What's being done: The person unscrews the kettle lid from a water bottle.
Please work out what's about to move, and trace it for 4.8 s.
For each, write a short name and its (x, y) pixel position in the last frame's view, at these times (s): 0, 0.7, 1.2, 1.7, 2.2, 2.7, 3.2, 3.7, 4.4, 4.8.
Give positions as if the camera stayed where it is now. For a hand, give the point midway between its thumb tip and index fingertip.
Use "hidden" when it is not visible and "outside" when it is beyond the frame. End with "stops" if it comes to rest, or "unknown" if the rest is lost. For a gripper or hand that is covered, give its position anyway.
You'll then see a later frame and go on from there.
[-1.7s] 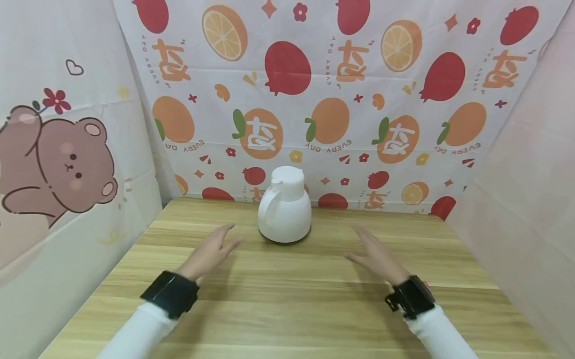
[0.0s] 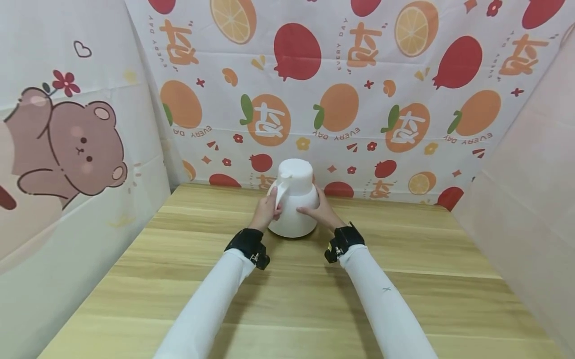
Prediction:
white kettle body: (293, 210) (298, 224) (303, 241) (309, 254) (317, 265) stops
white kettle lid: (296, 169) (302, 182) (310, 197) (316, 210) (325, 220) stops
left hand: (261, 198) (274, 218) (286, 240) (296, 261) (310, 278) (314, 285) (317, 268) (320, 268) stops
right hand: (291, 195) (299, 210) (308, 225) (316, 238) (327, 249) (329, 254) (321, 223) (302, 229) stops

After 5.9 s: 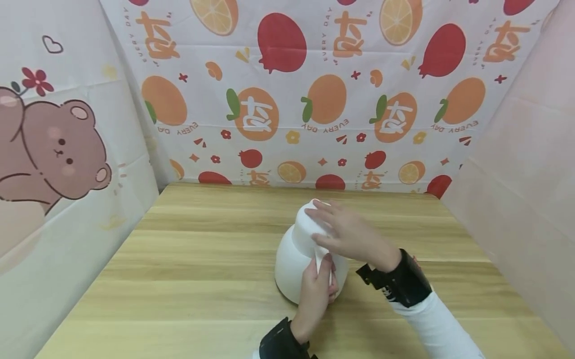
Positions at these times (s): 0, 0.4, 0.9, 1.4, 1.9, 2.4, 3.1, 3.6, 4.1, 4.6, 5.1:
right hand: (294, 225) (283, 220) (283, 225) (288, 231) (282, 220) (281, 220) (281, 218) (282, 226) (283, 217) (283, 225) (283, 220)

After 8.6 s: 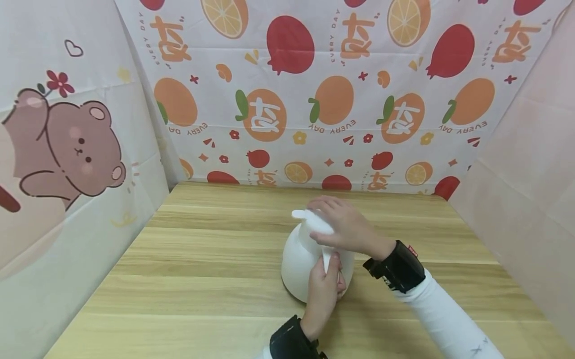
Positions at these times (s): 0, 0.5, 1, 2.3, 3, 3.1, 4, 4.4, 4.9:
right hand: (293, 221) (293, 219) (297, 221) (293, 230) (312, 229) (312, 229) (292, 220) (294, 222) (301, 215)

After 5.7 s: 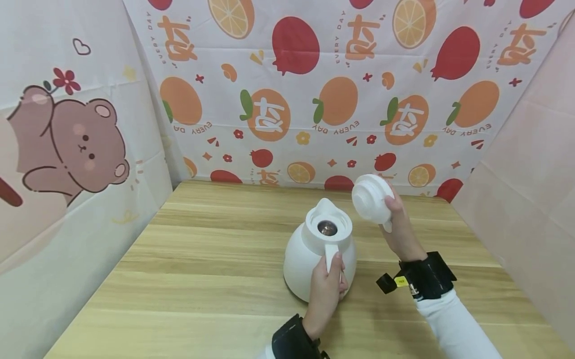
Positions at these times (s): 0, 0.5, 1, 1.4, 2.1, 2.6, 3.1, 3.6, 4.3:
white kettle lid: (373, 198) (385, 207) (394, 219) (400, 225) (398, 243) (396, 251) (393, 257) (393, 260) hidden
right hand: (366, 187) (381, 189) (388, 203) (393, 210) (394, 233) (390, 242) (391, 247) (392, 249) unknown

